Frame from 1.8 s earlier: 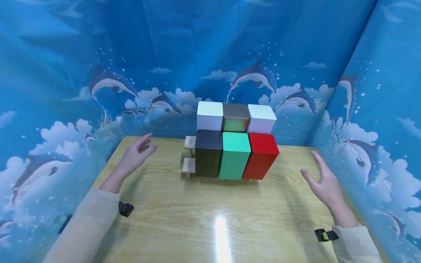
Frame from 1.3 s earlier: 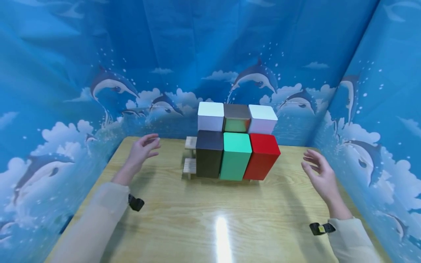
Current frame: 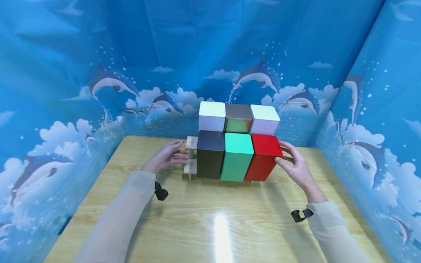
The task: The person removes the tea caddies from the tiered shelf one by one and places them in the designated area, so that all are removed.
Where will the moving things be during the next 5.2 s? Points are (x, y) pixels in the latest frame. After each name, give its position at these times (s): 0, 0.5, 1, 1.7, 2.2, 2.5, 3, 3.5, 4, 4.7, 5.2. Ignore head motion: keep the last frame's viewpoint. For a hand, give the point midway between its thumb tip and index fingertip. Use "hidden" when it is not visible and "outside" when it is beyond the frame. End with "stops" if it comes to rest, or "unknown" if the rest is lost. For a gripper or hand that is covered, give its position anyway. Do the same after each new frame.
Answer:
red tea caddy: (264, 157) (264, 158) (265, 158) (265, 160) (267, 165) (269, 171) (272, 184) (262, 190) (246, 193) (220, 190) (203, 188)
right hand: (278, 150) (274, 150) (273, 150) (275, 155) (278, 159) (281, 166) (285, 178) (276, 186) (258, 189) (230, 186) (210, 185)

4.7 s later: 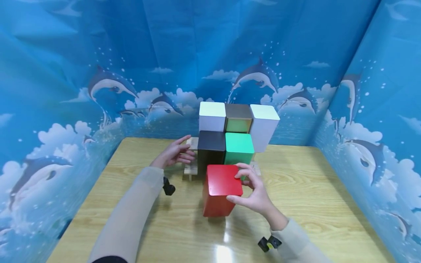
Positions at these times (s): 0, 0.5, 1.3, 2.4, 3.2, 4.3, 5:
red tea caddy: (222, 190) (205, 188) (189, 188) stops
right hand: (231, 186) (212, 185) (196, 185) (199, 185) (222, 184) (251, 169) (255, 153)

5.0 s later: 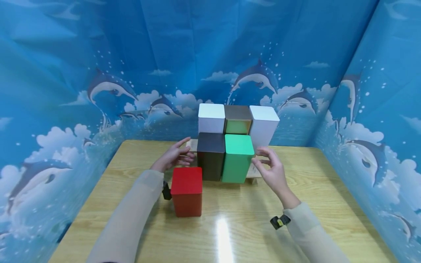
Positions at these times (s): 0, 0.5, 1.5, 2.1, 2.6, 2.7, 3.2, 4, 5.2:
green tea caddy: (238, 158) (237, 158) (239, 160) (239, 164) (239, 169) (239, 171) (243, 178) (239, 189) (222, 192)
right hand: (255, 155) (249, 148) (247, 155) (248, 164) (249, 170) (249, 171) (252, 176) (247, 185) (231, 187)

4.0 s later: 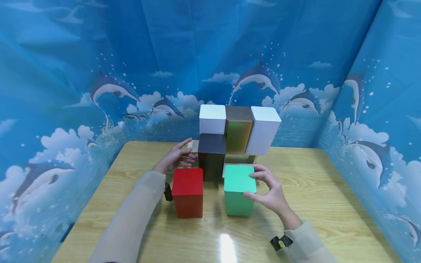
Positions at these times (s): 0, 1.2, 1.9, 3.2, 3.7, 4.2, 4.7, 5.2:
green tea caddy: (240, 190) (223, 193) (222, 192) stops
right hand: (248, 186) (231, 189) (230, 188) (228, 186) (235, 180) (236, 169) (230, 155) (224, 148)

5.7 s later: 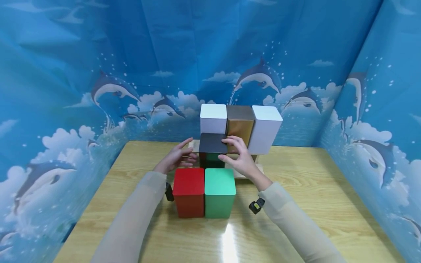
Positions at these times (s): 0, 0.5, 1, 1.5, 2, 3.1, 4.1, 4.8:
black tea caddy: (213, 154) (213, 155) (213, 155) (213, 155) (217, 152) (242, 150) (259, 169) (260, 182)
right hand: (221, 148) (221, 152) (221, 153) (221, 154) (226, 152) (252, 147) (271, 166) (272, 178)

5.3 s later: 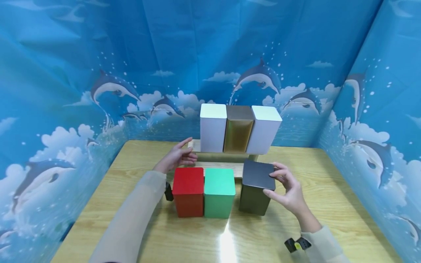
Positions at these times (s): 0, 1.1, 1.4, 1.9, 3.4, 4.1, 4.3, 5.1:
black tea caddy: (257, 188) (251, 194) stops
right hand: (269, 184) (264, 193) (261, 191) (260, 190) (275, 167) (281, 156) (284, 151) (289, 141)

